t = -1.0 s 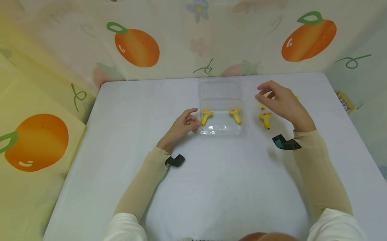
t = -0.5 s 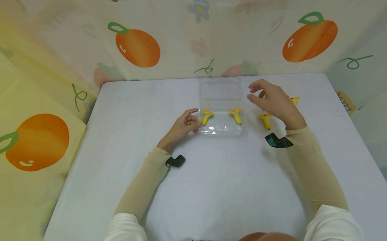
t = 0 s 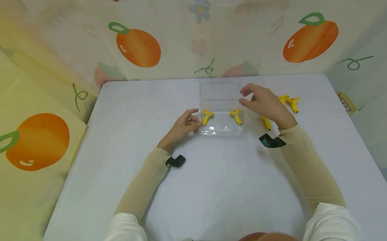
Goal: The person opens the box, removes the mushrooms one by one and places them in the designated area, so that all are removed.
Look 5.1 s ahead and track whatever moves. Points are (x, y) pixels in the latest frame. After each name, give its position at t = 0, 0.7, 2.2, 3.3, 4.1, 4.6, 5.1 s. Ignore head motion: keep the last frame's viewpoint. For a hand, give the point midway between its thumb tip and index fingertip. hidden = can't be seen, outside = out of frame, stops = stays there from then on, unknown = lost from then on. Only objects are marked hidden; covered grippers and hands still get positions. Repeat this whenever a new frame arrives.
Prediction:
yellow chanterelle mushroom: (236, 116) (236, 116) (235, 117) (234, 117) (228, 116) (227, 119) (226, 121)
right hand: (237, 98) (231, 106) (233, 114) (232, 113) (225, 112) (223, 117) (224, 118)

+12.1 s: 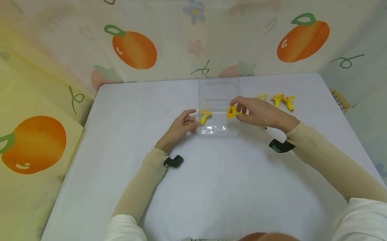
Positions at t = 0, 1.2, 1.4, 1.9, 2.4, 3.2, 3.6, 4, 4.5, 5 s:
yellow chanterelle mushroom: (233, 112) (249, 106) (252, 105) (263, 102) (272, 101) (279, 106) (278, 109) (277, 112) (277, 114) (277, 116)
right hand: (230, 113) (246, 108) (248, 107) (257, 104) (264, 103) (272, 107) (271, 110) (271, 112) (270, 115) (270, 115)

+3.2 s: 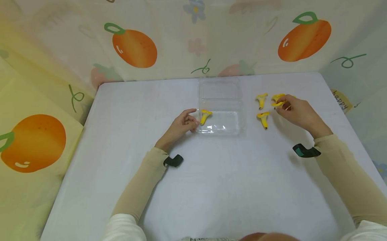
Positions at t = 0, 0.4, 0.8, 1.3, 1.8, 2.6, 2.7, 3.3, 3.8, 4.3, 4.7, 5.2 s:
yellow chanterelle mushroom: (279, 105) (279, 108) (278, 111) (277, 113) (277, 115) stops
right hand: (272, 106) (272, 109) (271, 112) (270, 114) (271, 115) (277, 111) (278, 111) (272, 102) (263, 97) (250, 93) (241, 92) (228, 95)

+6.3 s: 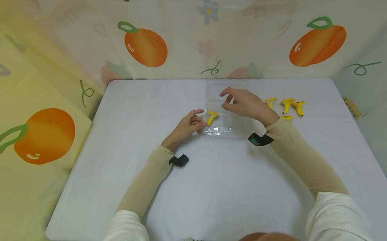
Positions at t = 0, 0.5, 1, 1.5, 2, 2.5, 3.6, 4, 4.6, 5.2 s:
yellow chanterelle mushroom: (212, 117) (212, 117) (212, 117) (212, 118) (212, 118) (210, 120) (214, 122) (215, 117) (217, 116) (220, 113)
right hand: (218, 102) (212, 108) (210, 112) (209, 117) (210, 119) (207, 118) (208, 120) (211, 117) (213, 116) (217, 113)

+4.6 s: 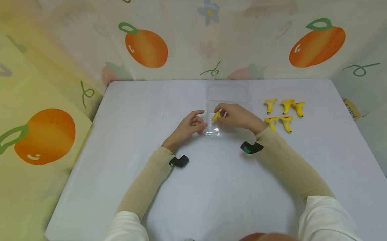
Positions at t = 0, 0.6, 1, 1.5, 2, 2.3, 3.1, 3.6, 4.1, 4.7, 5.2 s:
yellow chanterelle mushroom: (217, 116) (220, 114) (224, 112) (227, 110) (232, 109) (235, 109) (247, 107) (254, 106) (264, 104) (278, 104) (292, 103)
right hand: (213, 117) (217, 114) (220, 112) (224, 111) (228, 111) (231, 110) (242, 109) (248, 108) (257, 106) (272, 105) (284, 103)

